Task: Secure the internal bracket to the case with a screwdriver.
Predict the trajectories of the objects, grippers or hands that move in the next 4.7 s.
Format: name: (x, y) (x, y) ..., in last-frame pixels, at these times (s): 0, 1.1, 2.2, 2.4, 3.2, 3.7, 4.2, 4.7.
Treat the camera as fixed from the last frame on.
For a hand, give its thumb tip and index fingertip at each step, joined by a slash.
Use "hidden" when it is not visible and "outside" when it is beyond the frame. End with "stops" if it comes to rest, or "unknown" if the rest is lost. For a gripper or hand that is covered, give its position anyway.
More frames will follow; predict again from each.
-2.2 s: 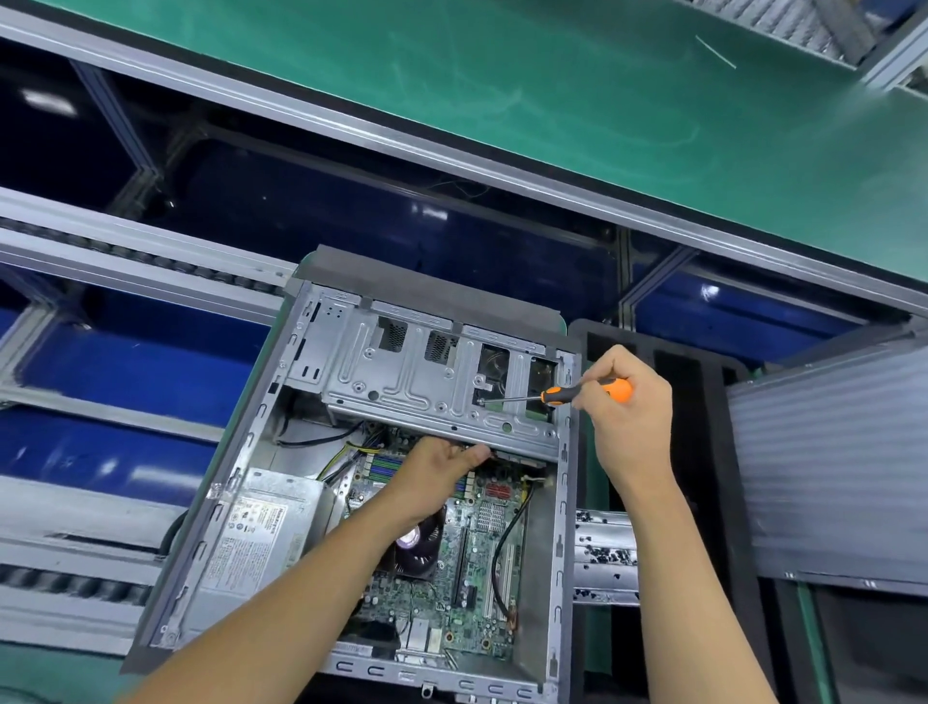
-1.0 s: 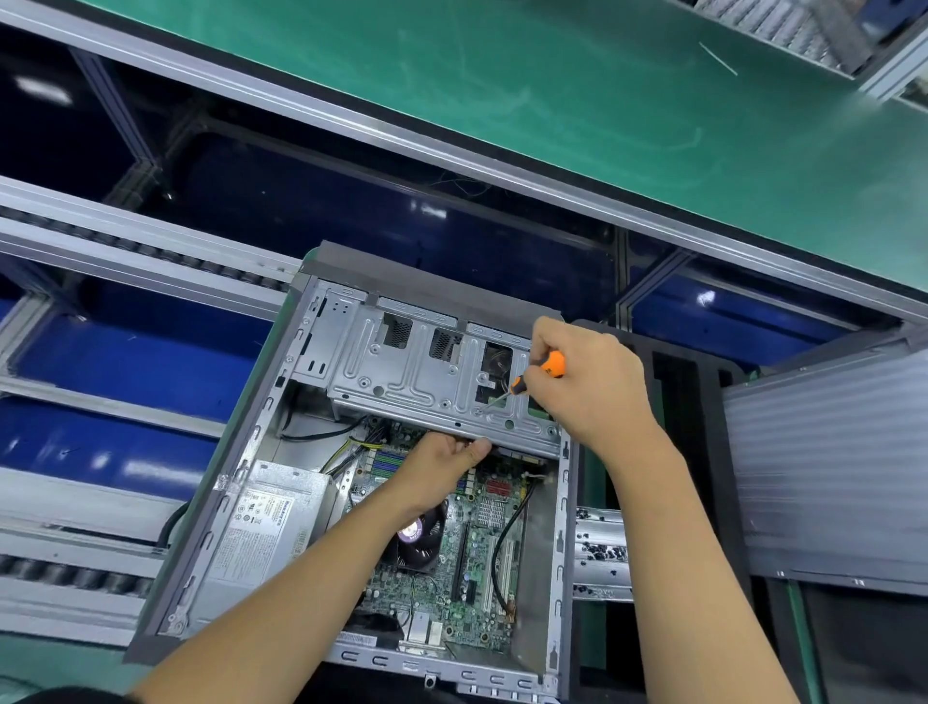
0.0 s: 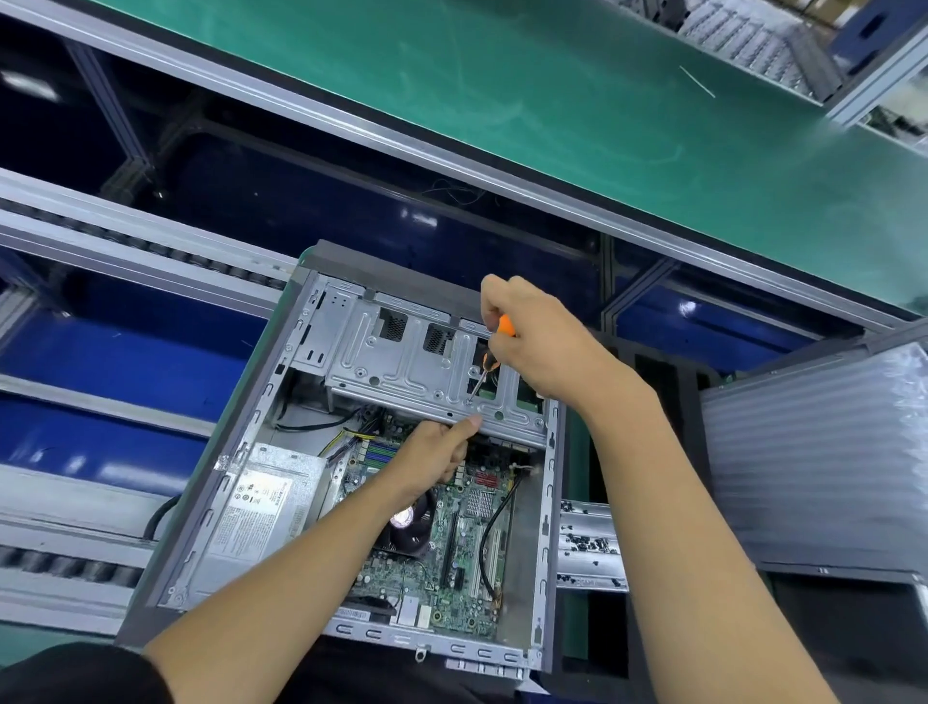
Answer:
right hand: (498, 338)/(492, 328) (506, 347)/(499, 345) (496, 357)/(486, 345) (491, 353)/(487, 340) (488, 345)/(497, 329) (487, 349)/(498, 329) (499, 352)/(493, 339) (496, 351)/(493, 335)

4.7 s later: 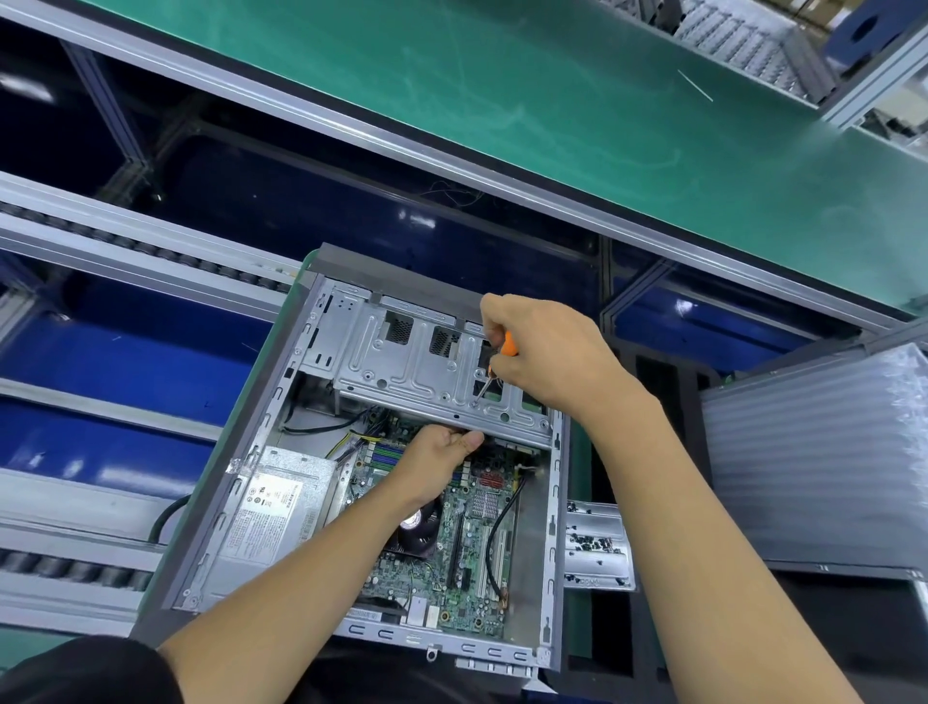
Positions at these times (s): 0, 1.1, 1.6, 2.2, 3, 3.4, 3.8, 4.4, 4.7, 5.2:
right hand: (503, 354)/(501, 339) (502, 358)/(505, 340) (500, 356)/(491, 339) (501, 355)/(493, 343) (494, 359)/(487, 349) (492, 357)/(485, 346) (493, 360)/(498, 348) (494, 334)/(497, 325) (499, 342)/(495, 326) (501, 346)/(513, 337)

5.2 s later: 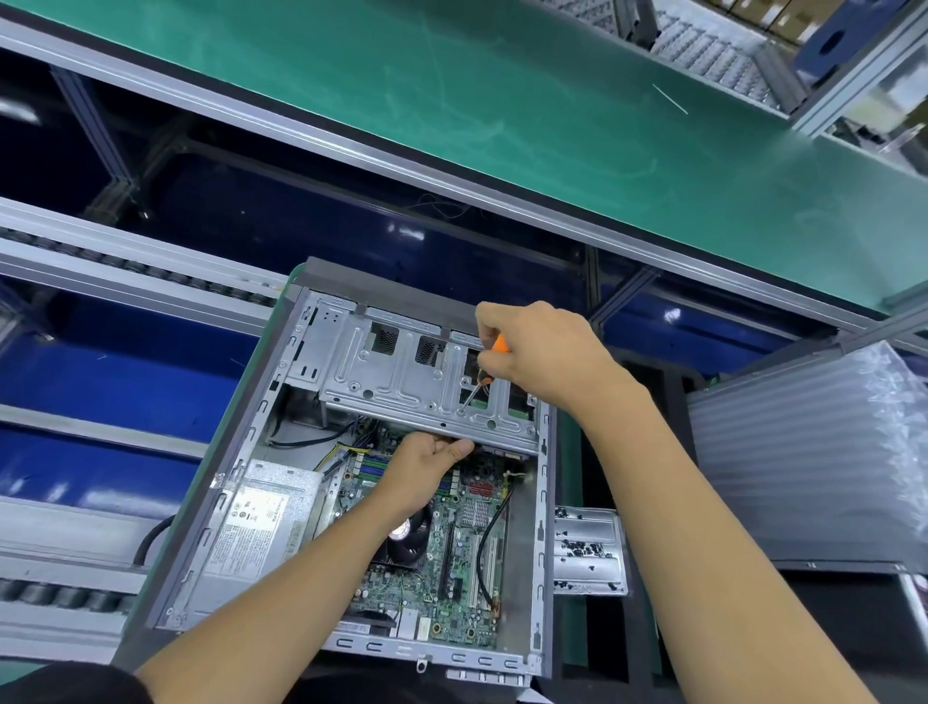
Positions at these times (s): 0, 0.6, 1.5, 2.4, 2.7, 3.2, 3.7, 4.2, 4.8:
orange and black screwdriver: (486, 370) (482, 369) (484, 368) (483, 367) (486, 371) (482, 366) (487, 370) (499, 339) (498, 338)
left hand: (471, 441)/(427, 464) (473, 441)/(428, 466) (469, 443)/(460, 457) (472, 439)/(447, 460) (470, 438)/(452, 447) (470, 439)/(427, 463) stops
right hand: (484, 354)/(495, 344) (488, 361)/(486, 347) (500, 359)/(484, 347) (498, 354)/(485, 346) (486, 356)/(490, 347) (484, 344)/(483, 336) (483, 344)/(494, 342) (509, 315)/(514, 315) (508, 314)/(513, 316)

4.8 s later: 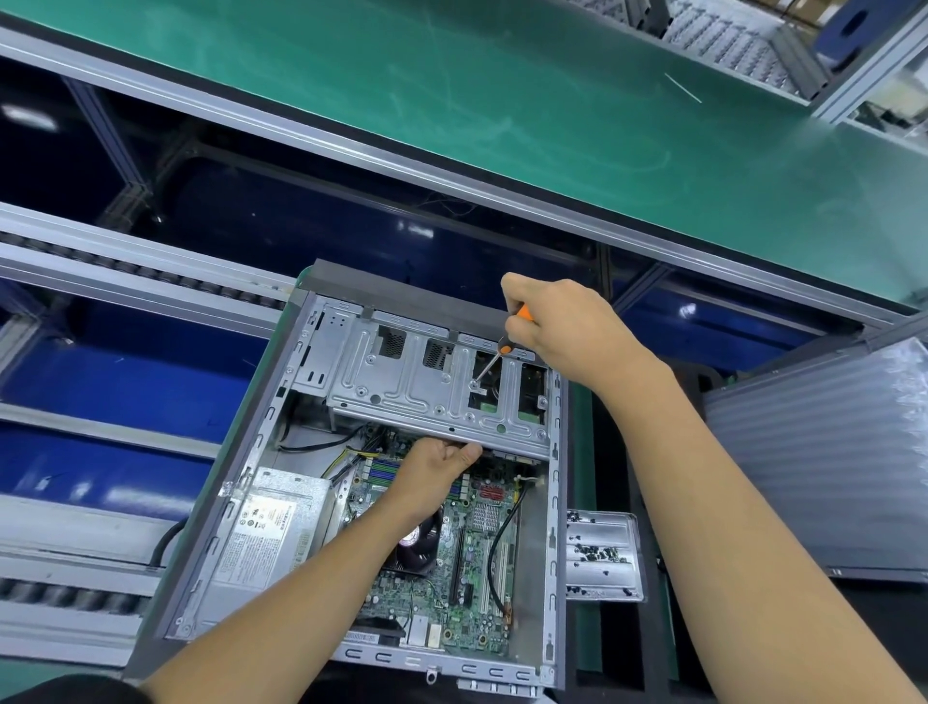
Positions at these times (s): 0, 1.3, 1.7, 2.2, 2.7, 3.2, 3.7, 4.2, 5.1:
orange and black screwdriver: (508, 341) (496, 342) (494, 344) (494, 342) (494, 346) (494, 348) (496, 343) stops
right hand: (517, 317)/(523, 318) (503, 323)/(497, 312) (494, 323)/(498, 313) (503, 334)/(476, 315) (503, 333)/(480, 319) (495, 329)/(494, 319) (502, 330)/(495, 323) (514, 326)/(485, 324) (495, 330)/(482, 315)

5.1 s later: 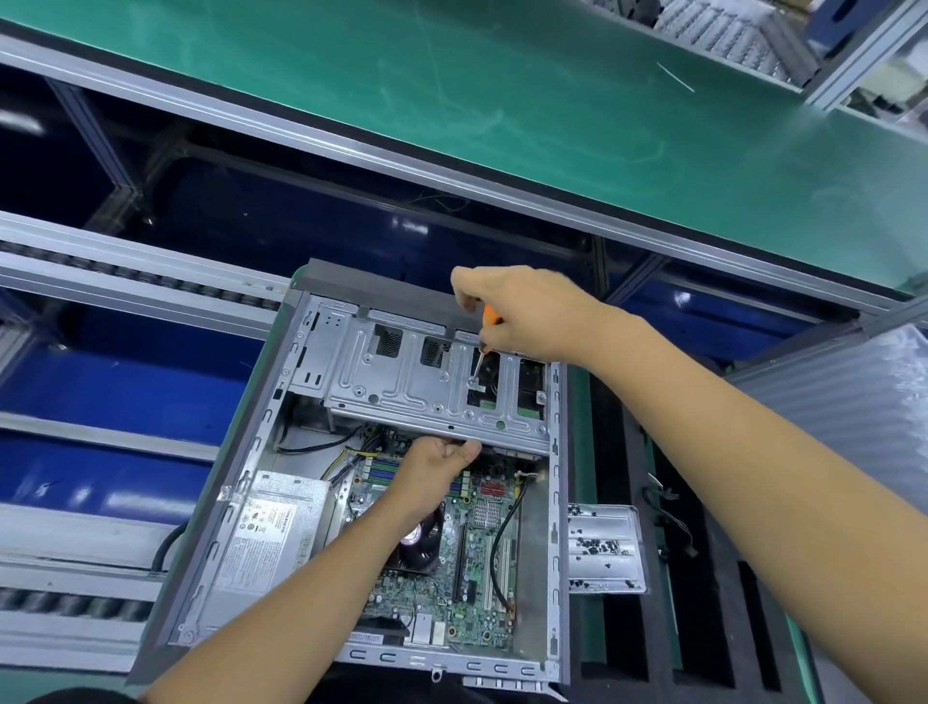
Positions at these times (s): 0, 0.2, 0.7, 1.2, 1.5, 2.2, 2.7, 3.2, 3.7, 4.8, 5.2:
left hand: (478, 443)/(438, 469) (479, 442)/(438, 470) (478, 442)/(437, 470) (477, 443)/(438, 468) (478, 445)/(439, 470) (491, 431)/(495, 445) (488, 432)/(454, 469) (488, 431)/(472, 464) (490, 432)/(478, 458) (489, 433)/(455, 464) (486, 435)/(461, 477)
right hand: (492, 327)/(478, 312) (491, 325)/(482, 308) (502, 331)/(470, 318) (497, 330)/(474, 318) (500, 335)/(479, 323) (503, 334)/(472, 335) (489, 330)/(483, 321) (499, 326)/(481, 319) (503, 320)/(482, 325) (513, 330)/(486, 326) (501, 326)/(484, 310)

